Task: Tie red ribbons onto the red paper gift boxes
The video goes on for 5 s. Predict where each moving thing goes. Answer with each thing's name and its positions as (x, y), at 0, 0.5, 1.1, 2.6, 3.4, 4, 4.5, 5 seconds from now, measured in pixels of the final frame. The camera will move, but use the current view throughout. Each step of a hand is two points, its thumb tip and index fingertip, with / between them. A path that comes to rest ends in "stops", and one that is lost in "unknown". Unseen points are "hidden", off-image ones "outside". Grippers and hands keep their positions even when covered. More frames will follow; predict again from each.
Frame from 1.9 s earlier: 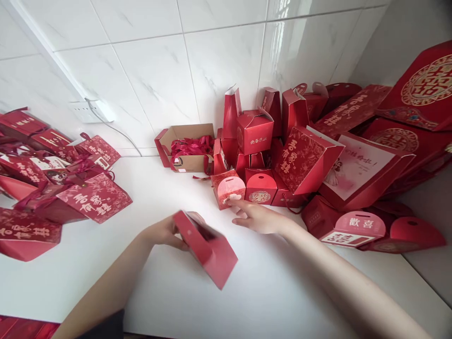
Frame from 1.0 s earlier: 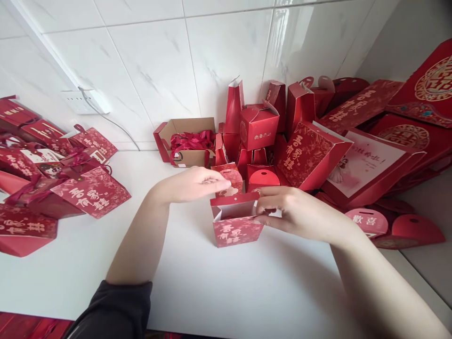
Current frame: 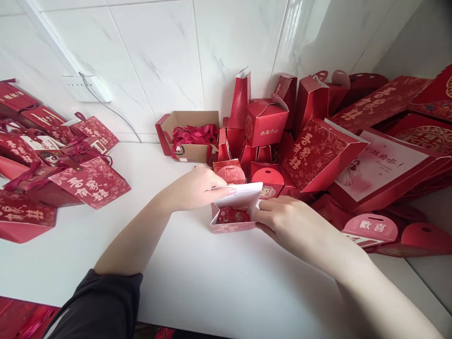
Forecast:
red floral gift box with gold characters: (235, 210) (237, 212) (238, 220) (232, 207) (240, 199) (240, 202) (239, 206) (239, 206)
red handle strap with holes: hidden hidden hidden (203, 173) (198, 148) (204, 146) (227, 167) (206, 154)
small gold fastener stud: hidden hidden hidden hidden hidden (225, 179) (245, 204) (248, 205)
loose red satin ribbon: hidden hidden hidden (204, 162) (190, 173) (194, 174) stops
left hand: (233, 190)/(207, 191) (232, 196)/(205, 197) (232, 203)/(203, 206) (195, 176)/(198, 177) (199, 151)/(199, 150) (206, 139)/(203, 144) (240, 179)/(235, 179) (228, 172)/(230, 178)
right hand: (263, 218)/(262, 227) (273, 226)/(269, 240) (284, 243)/(275, 258) (255, 217)/(260, 233) (260, 196)/(270, 208) (262, 204)/(261, 199) (250, 210)/(251, 210) (254, 207)/(253, 208)

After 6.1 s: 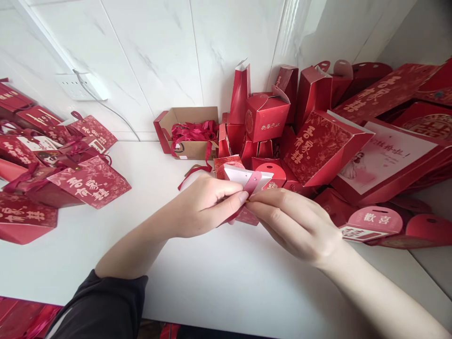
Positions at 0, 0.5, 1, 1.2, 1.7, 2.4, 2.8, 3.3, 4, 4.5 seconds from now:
red handle strap with holes: (244, 196) (244, 199) (249, 206) (250, 207) (251, 218) (260, 236) (259, 237) (257, 232) (254, 226) (237, 190)
small gold fastener stud: (254, 200) (254, 199) (257, 214) (258, 216) (262, 221) (268, 230) (267, 226) (263, 226) (264, 214) hidden
left hand: (247, 194)/(234, 222) (248, 199)/(239, 222) (252, 207)/(241, 227) (254, 207)/(240, 226) (260, 228)/(253, 239) (259, 231)/(252, 228) (253, 221)/(251, 225) unknown
right hand: (262, 211)/(247, 209) (262, 200)/(251, 195) (261, 224)/(263, 213) (261, 226)/(264, 216) (260, 239)/(265, 234) (268, 239)/(271, 231) (268, 232)/(266, 226) (267, 227)/(255, 221) (268, 225)/(261, 215) (275, 184)/(275, 182)

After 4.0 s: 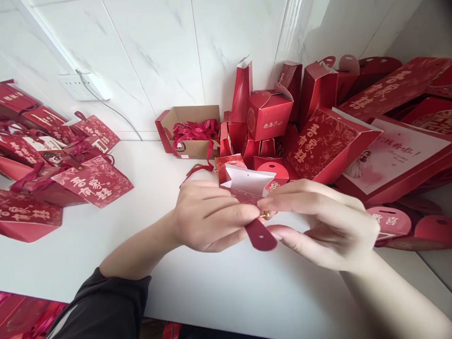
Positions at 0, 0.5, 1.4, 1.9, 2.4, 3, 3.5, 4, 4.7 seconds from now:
red floral gift box with gold characters: (248, 190) (248, 190) (248, 200) (250, 202) (253, 204) (252, 203) (249, 200) (251, 199) (253, 201)
red handle strap with holes: (256, 227) (239, 190) (276, 159) (264, 176) (281, 152) (269, 150) (263, 156) (264, 153) (272, 147)
left hand: (257, 220)/(255, 223) (251, 177)/(238, 197) (233, 191)/(241, 181) (238, 188)/(239, 175) (244, 204)/(251, 172) (247, 197)/(240, 186) (240, 191)/(226, 194) (247, 193)/(252, 178) (248, 187)/(256, 182)
right hand: (270, 227)/(263, 216) (277, 184)/(277, 182) (281, 157)/(281, 165) (271, 170)/(273, 178) (279, 161)/(281, 167) (268, 174)/(265, 174) (265, 179)/(259, 176) (267, 174)/(262, 172) (266, 170)/(266, 171)

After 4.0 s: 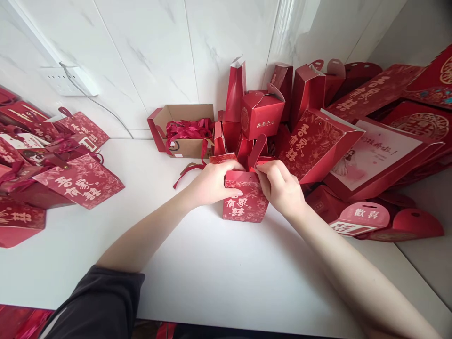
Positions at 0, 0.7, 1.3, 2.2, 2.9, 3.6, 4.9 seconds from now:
red handle strap with holes: (257, 152) (265, 146) (259, 159) (259, 156) (257, 164) (254, 170) (256, 168)
left hand: (241, 191)/(245, 176) (242, 186)/(250, 181) (243, 178)/(239, 188) (248, 179)/(246, 186) (248, 180)/(246, 189) (249, 183)/(244, 193) (249, 182)/(245, 189)
right hand: (260, 172)/(256, 170) (259, 169)/(259, 169) (260, 176)/(264, 178) (260, 172)/(263, 172) (258, 191)/(261, 189) (255, 190)/(258, 187) (262, 188)/(259, 190)

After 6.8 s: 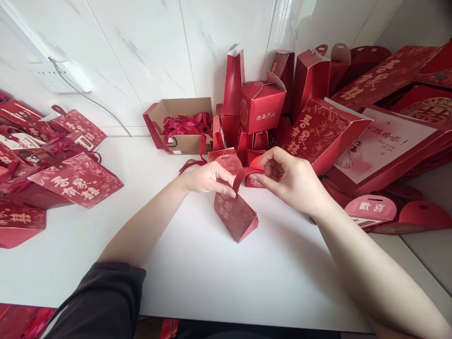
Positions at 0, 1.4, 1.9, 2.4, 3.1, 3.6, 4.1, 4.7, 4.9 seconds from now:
red floral gift box with gold characters: (236, 213) (236, 214) (236, 214) (239, 204) (236, 234) (238, 234) (241, 193) stops
red handle strap with holes: (244, 173) (239, 185) (241, 187) (245, 172) (245, 196) (247, 203) (245, 169) (244, 164) (243, 166)
left hand: (238, 199)/(239, 196) (235, 205)/(241, 197) (237, 203)/(241, 197) (244, 183)/(237, 186) (239, 217)/(240, 213) (243, 209)/(252, 195) (241, 181)/(239, 181) (241, 176)/(234, 182) (241, 175)/(236, 181)
right hand: (257, 176)/(260, 172) (246, 188)/(246, 194) (246, 190)/(245, 195) (252, 184)/(251, 182) (250, 207)/(241, 205) (251, 209)/(248, 212) (250, 177)/(251, 179) stops

